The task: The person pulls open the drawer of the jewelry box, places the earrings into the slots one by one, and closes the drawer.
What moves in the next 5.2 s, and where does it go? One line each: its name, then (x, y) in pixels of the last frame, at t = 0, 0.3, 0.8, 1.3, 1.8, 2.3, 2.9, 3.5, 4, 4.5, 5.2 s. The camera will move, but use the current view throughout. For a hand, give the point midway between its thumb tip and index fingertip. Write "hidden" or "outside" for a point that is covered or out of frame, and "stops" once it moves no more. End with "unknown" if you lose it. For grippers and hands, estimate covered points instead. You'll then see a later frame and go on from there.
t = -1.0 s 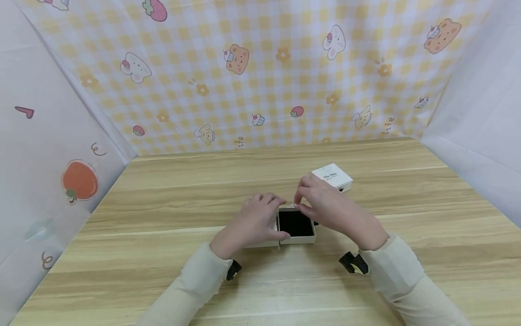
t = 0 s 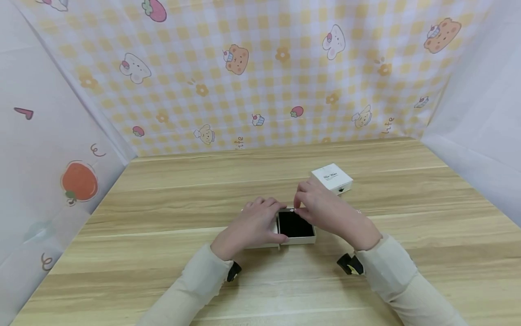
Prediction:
right hand: (295, 211) (295, 212) (294, 216) (293, 218) (293, 218) (292, 220) (291, 220) (291, 220) (289, 221) (290, 221) (297, 213)

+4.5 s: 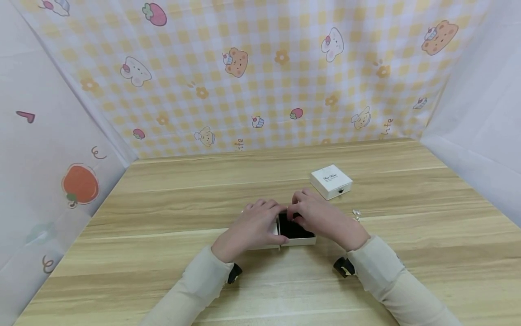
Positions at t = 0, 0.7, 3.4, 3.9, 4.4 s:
right hand: (290, 222) (297, 214) unknown

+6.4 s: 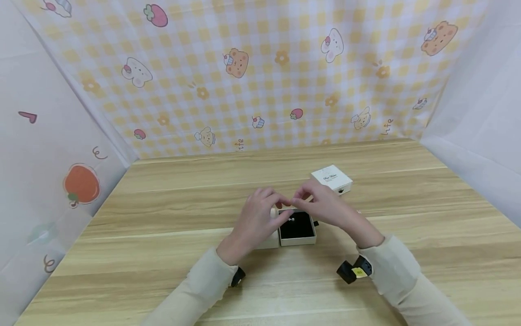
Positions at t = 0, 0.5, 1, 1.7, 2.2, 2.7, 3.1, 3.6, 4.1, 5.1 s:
small silver earring: (292, 204) (290, 205) (289, 204) (289, 206) (289, 206) (289, 206) (290, 206) (291, 211) (292, 221) (291, 227)
left hand: (289, 210) (287, 210) (284, 210) (284, 209) (284, 211) (284, 212) (280, 209) (283, 222) stops
right hand: (291, 203) (288, 204) (290, 201) (289, 206) (289, 209) (290, 209) (291, 209) (292, 215) (293, 224) (293, 230)

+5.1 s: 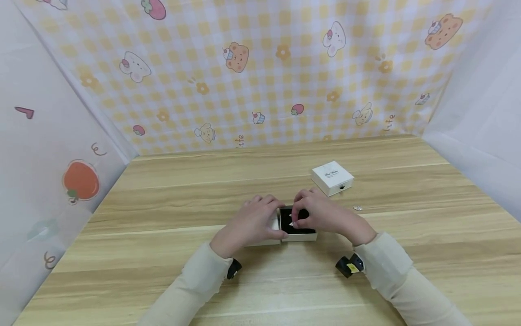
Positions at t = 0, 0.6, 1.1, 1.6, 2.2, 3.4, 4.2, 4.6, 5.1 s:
left hand: (284, 222) (284, 222) (284, 222) (284, 223) (284, 223) (270, 223) (265, 224) stops
right hand: (294, 227) (294, 229) (294, 228) (292, 226) (293, 225) (303, 218) (305, 220) stops

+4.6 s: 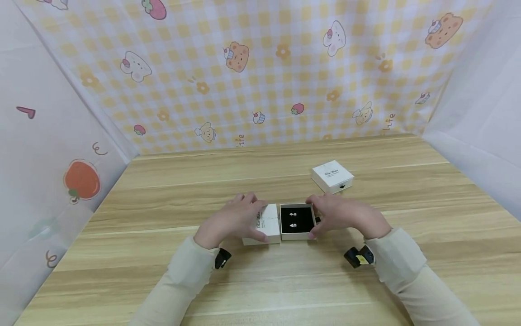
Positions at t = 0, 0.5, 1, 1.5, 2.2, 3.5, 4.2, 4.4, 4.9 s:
white jewelry box drawer with black lining: (298, 222) (297, 223) (297, 222) (297, 222) (296, 223) (291, 224) (288, 224) (287, 224) (283, 225)
right hand: (306, 220) (305, 221) (305, 221) (305, 221) (305, 222) (297, 223) (293, 223) (292, 223) (287, 224)

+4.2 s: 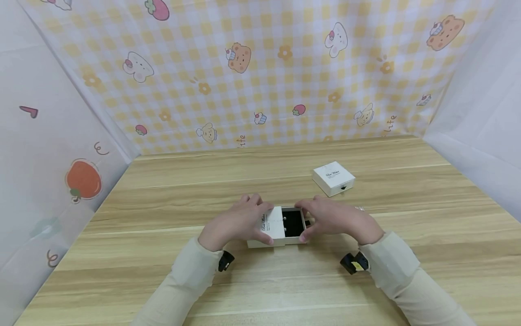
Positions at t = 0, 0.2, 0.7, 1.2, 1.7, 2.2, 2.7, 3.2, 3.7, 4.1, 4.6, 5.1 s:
right hand: (294, 224) (293, 223) (289, 225) (282, 225) (281, 225) (281, 225) (291, 229) (288, 229) (286, 227) stops

